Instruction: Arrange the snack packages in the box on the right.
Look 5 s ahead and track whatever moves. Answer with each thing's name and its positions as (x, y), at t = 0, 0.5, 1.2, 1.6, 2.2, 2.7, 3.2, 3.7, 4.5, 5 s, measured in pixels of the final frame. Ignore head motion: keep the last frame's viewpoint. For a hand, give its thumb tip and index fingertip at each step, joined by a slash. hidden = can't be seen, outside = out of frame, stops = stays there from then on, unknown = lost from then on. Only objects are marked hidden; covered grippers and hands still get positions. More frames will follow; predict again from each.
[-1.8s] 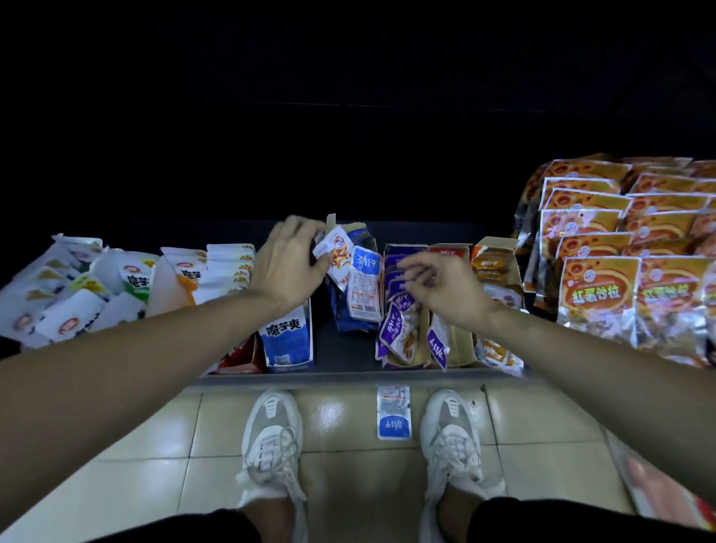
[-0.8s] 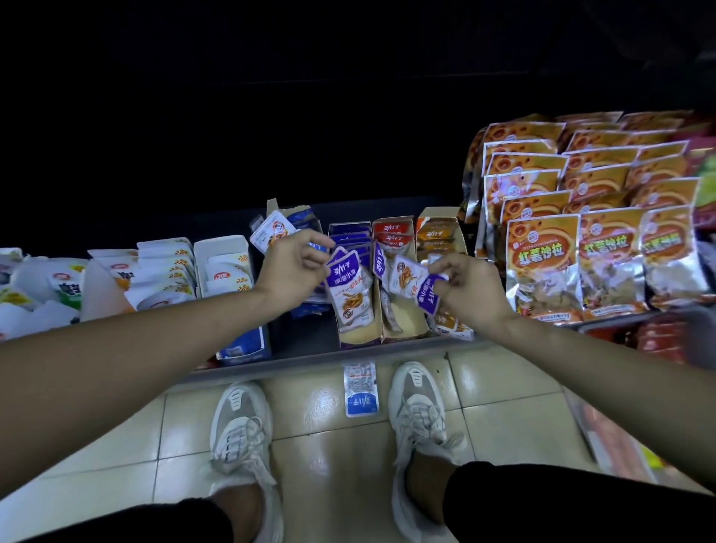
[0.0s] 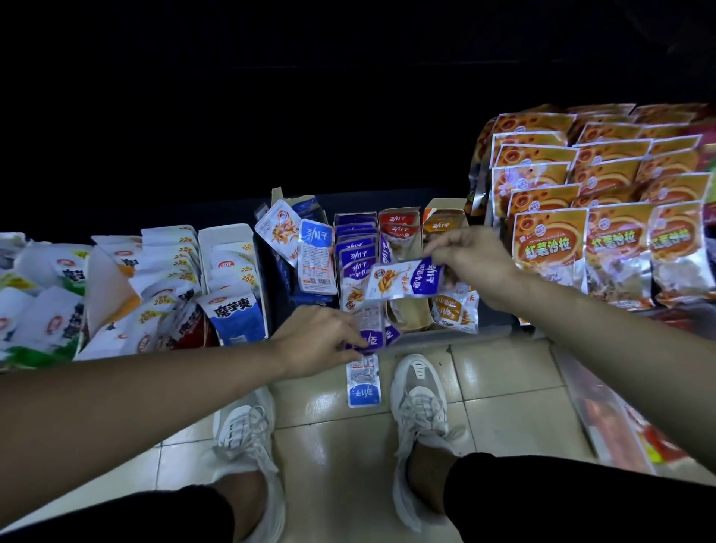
blue and white fish snack packet: (364, 380) (364, 380) (364, 380) (364, 380) (364, 380) (357, 393) (355, 382) (292, 253) (310, 252) (315, 313)
purple and white snack packet: (371, 329) (367, 321) (361, 297) (341, 292) stops
purple and white snack packet: (404, 280) (390, 268) (427, 251) (362, 289) (363, 293) (363, 293) (363, 293) hidden hidden hidden
purple and white snack packet: (388, 274) (388, 274) (388, 274) (388, 274) (388, 274) (397, 305) (419, 309) (370, 305) (364, 293) (361, 290)
left hand: (363, 355)/(369, 343) (342, 297)/(364, 275) (353, 292)/(360, 272) (334, 273)/(342, 264) (355, 412)/(364, 377) (349, 438)/(345, 397) (343, 390)/(339, 396) (276, 264)/(268, 255) (315, 268)/(303, 254) (285, 298)/(293, 298)
right hand: (433, 253)/(427, 257) (395, 290)/(383, 245) (451, 236)/(450, 230) (395, 278)/(379, 274) (406, 320)/(410, 299) (410, 308)/(406, 318) (442, 277)/(441, 279) (382, 305)/(378, 305) (368, 316)/(372, 266) (370, 324)/(361, 271)

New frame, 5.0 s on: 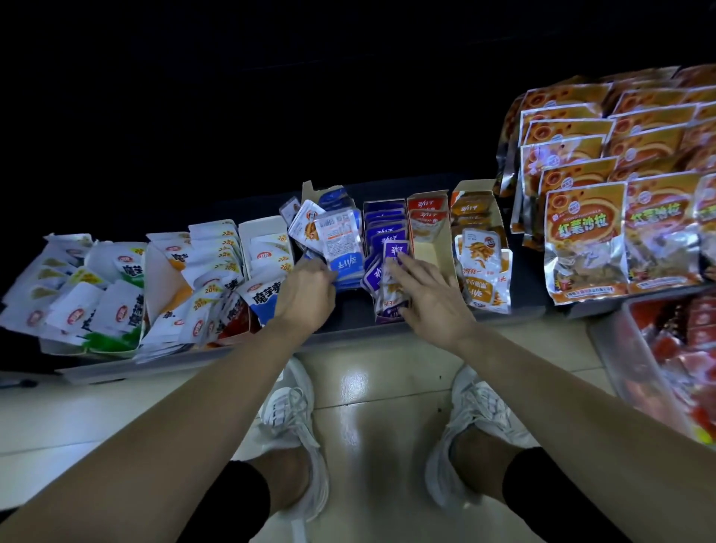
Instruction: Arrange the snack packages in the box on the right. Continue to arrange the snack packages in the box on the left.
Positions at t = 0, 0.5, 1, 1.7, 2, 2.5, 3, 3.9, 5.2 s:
blue cardboard snack box: (332, 246) (334, 254) (340, 273) (348, 298) stops
bunch of yellow konjac packets: (43, 280) (43, 280) (43, 280) (43, 280) (43, 280) (43, 280) (43, 280) (52, 310) (57, 296)
left hand: (320, 285)/(327, 285) (349, 293)/(345, 285) (334, 332)/(336, 334) (251, 376)/(261, 362) (36, 357)/(67, 343) outside (12, 306)/outside outside (10, 286)/(21, 280)
right hand: (402, 308)/(392, 256) (406, 350)/(397, 305) (414, 352)/(401, 311) (358, 325)/(349, 303) (172, 318)/(166, 294) outside (94, 342)/(117, 319) (100, 321)/(101, 299) (70, 244)/(61, 244)

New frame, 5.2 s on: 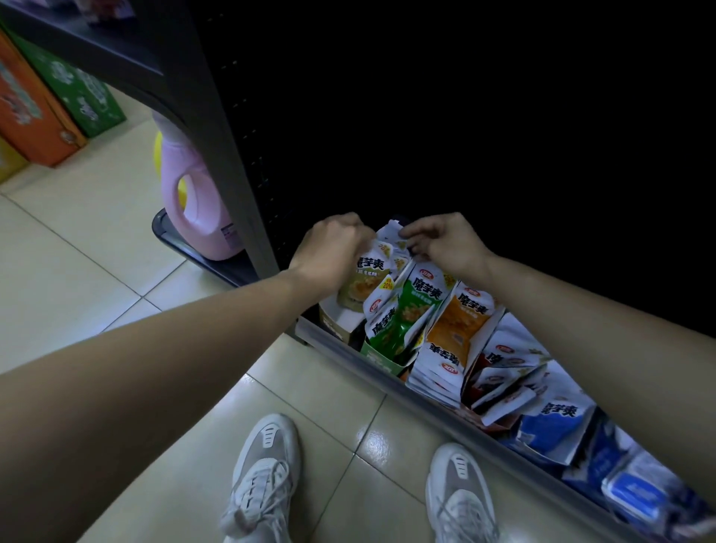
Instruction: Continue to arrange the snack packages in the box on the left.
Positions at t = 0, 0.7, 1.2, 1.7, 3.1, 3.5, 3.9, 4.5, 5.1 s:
bunch of yellow konjac packets: (371, 272) (375, 278) (374, 276) (378, 278) (375, 270) (404, 257) stops
bunch of green konjac packets: (394, 317) (394, 317) (394, 317) (394, 317) (394, 317) (388, 321) (408, 294) (419, 297) (412, 311)
left hand: (354, 244)/(361, 243) (343, 280)/(354, 272) (360, 264)/(371, 232) (378, 264)/(391, 235) (365, 245)/(376, 223) (375, 309)/(375, 294) (406, 260)/(407, 256) (446, 326)/(423, 297) (408, 285)/(411, 282)
right hand: (417, 241)/(405, 233) (410, 235)/(413, 235) (413, 260)/(415, 227) (417, 258)/(416, 232) (423, 252)/(417, 224) (414, 329)/(408, 314) (430, 315)/(431, 307) (444, 276)/(448, 282) (454, 278)/(447, 276)

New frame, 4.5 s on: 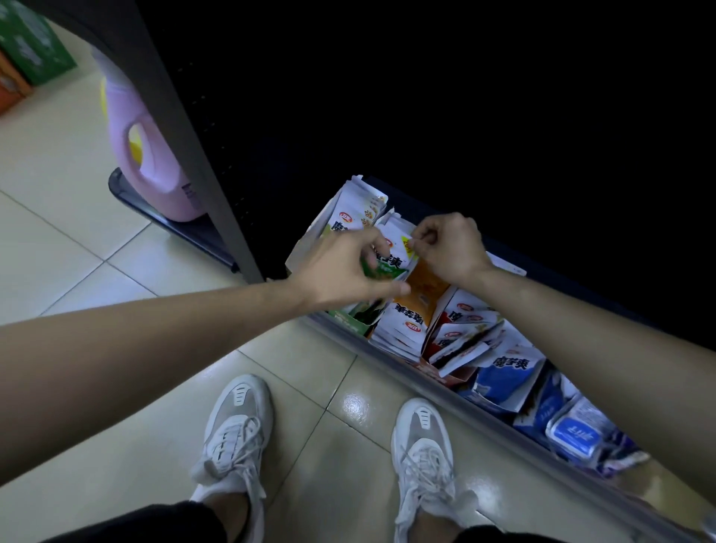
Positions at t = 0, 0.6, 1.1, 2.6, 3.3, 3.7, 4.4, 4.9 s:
bunch of green konjac packets: (386, 257) (380, 271) (376, 274) (375, 278) (386, 258) (390, 264) (389, 269) (389, 271)
left hand: (406, 283)/(386, 255) (373, 243)/(377, 241) (362, 246)/(356, 246) (376, 250)/(391, 268) (356, 260)/(365, 243) (390, 255)/(368, 252) (366, 276)/(385, 219) (372, 272)/(381, 244)
right hand: (411, 237)/(415, 243) (420, 239)/(414, 237) (408, 254)/(410, 233) (390, 253)/(402, 259) (401, 217)/(392, 191) (390, 225)/(381, 199) (412, 254)/(416, 217) (383, 342)/(398, 309)

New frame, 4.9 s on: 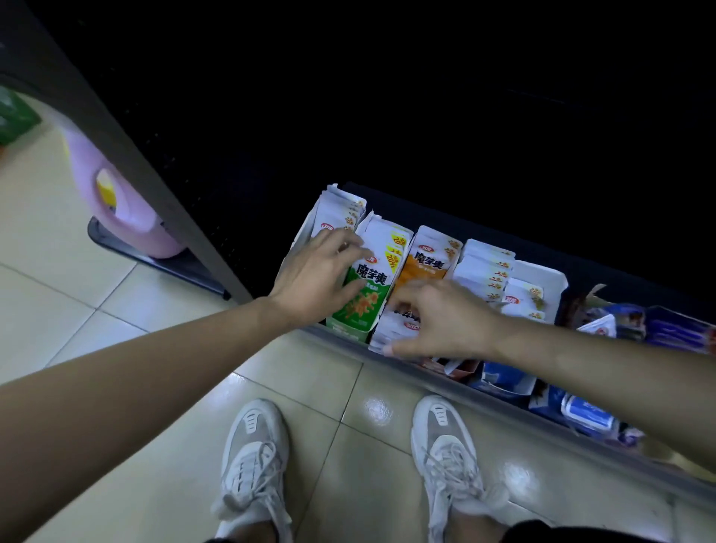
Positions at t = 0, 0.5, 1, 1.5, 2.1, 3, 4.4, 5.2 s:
bunch of green konjac packets: (368, 280) (394, 274) stops
bunch of orange konjac packets: (397, 330) (404, 315) (407, 318) (405, 277) (494, 175) (448, 241) (443, 275) (443, 275)
bunch of red konjac packets: (456, 365) (456, 365) (456, 365) (456, 365) (456, 365) (456, 365) (478, 337) (472, 341)
left hand: (361, 279)/(365, 250) (361, 342)/(372, 315) (411, 309)/(419, 281) (390, 248)/(387, 248) (424, 261)/(429, 207) (409, 277)/(405, 274) (479, 367)/(459, 292) (459, 306)/(471, 301)
right hand: (382, 348)/(392, 312) (437, 254)/(439, 263) (442, 239)/(443, 234) (439, 248)/(428, 233) (498, 175)/(501, 166) (450, 243)/(453, 242) (502, 345)/(484, 314) (494, 327)/(511, 300)

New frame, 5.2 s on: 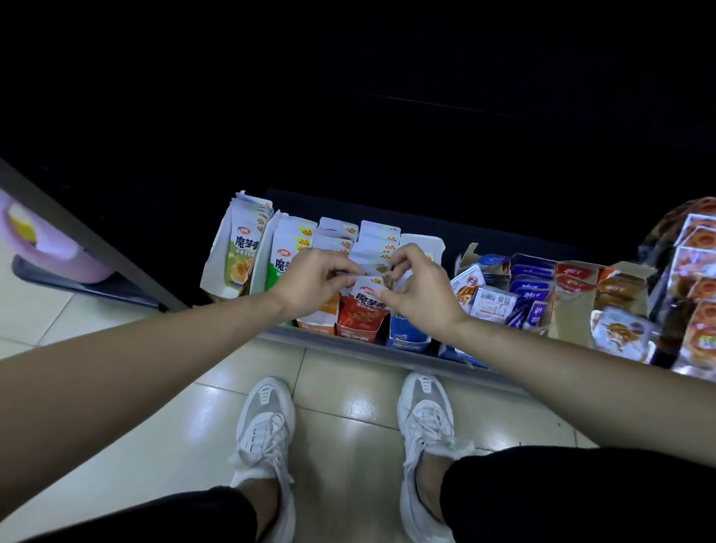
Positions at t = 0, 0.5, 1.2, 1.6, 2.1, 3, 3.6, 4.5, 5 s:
bunch of red konjac packets: (365, 303) (364, 290) (359, 303) (359, 296) (357, 300) (361, 292) (382, 277) stops
bunch of blue konjac packets: (408, 327) (408, 327) (408, 327) (408, 327) (408, 327) (408, 327) (411, 306) (411, 305) (414, 310)
left hand: (351, 276)/(361, 271) (345, 283)/(350, 260) (345, 296)/(351, 297) (342, 280)/(361, 277) (351, 284)/(347, 267) (357, 287)/(351, 253) (393, 314)/(400, 283) (398, 340)/(403, 335) (397, 345)/(396, 343)
right hand: (378, 289)/(389, 264) (375, 326)/(379, 322) (374, 325)/(378, 312) (373, 319)/(378, 304) (384, 280)/(389, 269) (387, 286)/(386, 271) (426, 325)/(423, 320) (426, 328)/(426, 322) (437, 327)/(430, 306)

